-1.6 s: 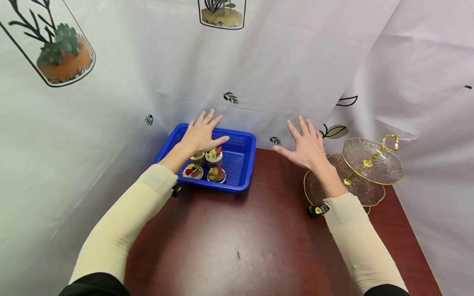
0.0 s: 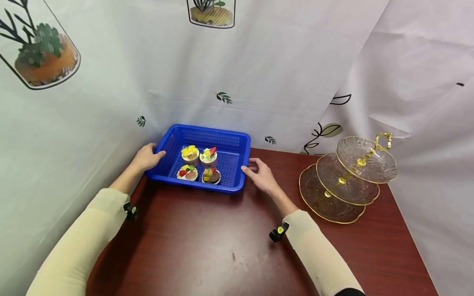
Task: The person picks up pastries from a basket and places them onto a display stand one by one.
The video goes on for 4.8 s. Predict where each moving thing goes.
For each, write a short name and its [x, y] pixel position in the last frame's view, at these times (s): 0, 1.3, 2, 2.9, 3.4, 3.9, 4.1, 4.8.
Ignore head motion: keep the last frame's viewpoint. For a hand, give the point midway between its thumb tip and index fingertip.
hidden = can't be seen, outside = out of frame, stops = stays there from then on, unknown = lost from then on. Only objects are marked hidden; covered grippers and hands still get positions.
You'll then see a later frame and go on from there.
blue plastic basket: [201, 159] [232, 158] [244, 164] stops
cream cupcake with strawberry and pink wafer: [187, 173] [219, 175] [231, 180] stops
chocolate cupcake with yellow fruit slices: [211, 175] [244, 177] [255, 182] [258, 183] [257, 183] [257, 183] [257, 183] hidden
left hand: [152, 148] [183, 153] [196, 159] [199, 160] [196, 152] [203, 148] [204, 148] [206, 149]
right hand: [241, 164] [275, 164] [288, 170] [292, 172] [289, 174] [261, 171] [250, 173] [229, 177]

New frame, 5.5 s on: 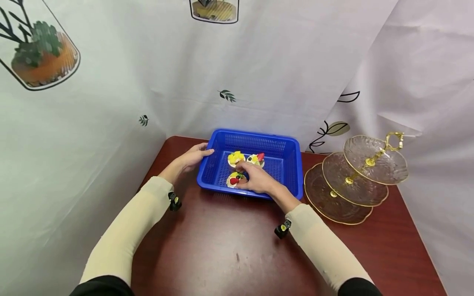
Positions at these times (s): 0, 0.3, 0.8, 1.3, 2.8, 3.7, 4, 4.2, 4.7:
cream cupcake with strawberry and pink wafer: [236, 180] [236, 180] [236, 180] [236, 180] [237, 180] [250, 168] [258, 166] [269, 163] [292, 157]
right hand: [231, 179] [231, 180] [232, 181] [233, 181] [234, 181] [248, 169] [257, 167] [267, 164] [295, 157]

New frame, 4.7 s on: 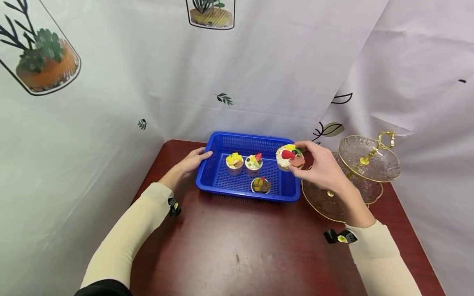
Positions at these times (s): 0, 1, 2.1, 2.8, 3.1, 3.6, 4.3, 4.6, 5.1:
cream cupcake with strawberry and pink wafer: [289, 157] [335, 151] [359, 156] [365, 154] [363, 154] [362, 154] [358, 152] stops
right hand: [291, 157] [340, 154] [366, 159] [371, 156] [369, 157] [368, 156] [365, 156] [369, 158] [375, 160]

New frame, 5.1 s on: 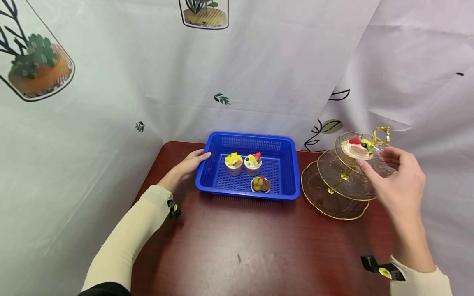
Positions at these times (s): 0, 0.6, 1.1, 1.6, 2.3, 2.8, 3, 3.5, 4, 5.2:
right hand: [374, 156] [361, 147] [326, 147] [297, 155] [273, 167] [263, 172] [261, 175] [255, 180] [255, 183] [256, 187]

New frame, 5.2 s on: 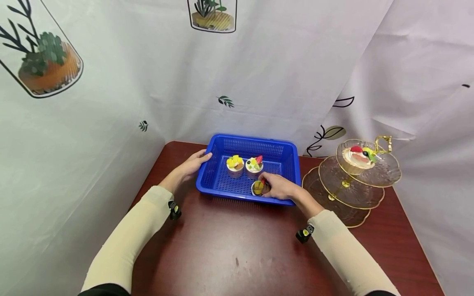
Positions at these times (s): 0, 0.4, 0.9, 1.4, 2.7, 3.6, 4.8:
chocolate cupcake with yellow fruit slices: [261, 188] [261, 188] [260, 186] [260, 181] [279, 168] [292, 160] [342, 152]
right hand: [257, 190] [257, 190] [256, 187] [257, 182] [277, 170] [292, 162] [348, 156]

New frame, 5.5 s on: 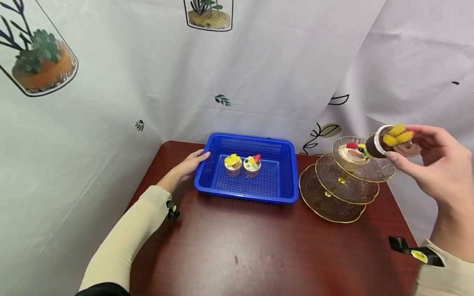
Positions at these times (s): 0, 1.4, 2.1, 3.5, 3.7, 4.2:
chocolate cupcake with yellow fruit slices: [391, 141] [395, 155] [390, 156] [388, 159] stops
right hand: [400, 142] [406, 156] [397, 158] [392, 156] [393, 153] [397, 143]

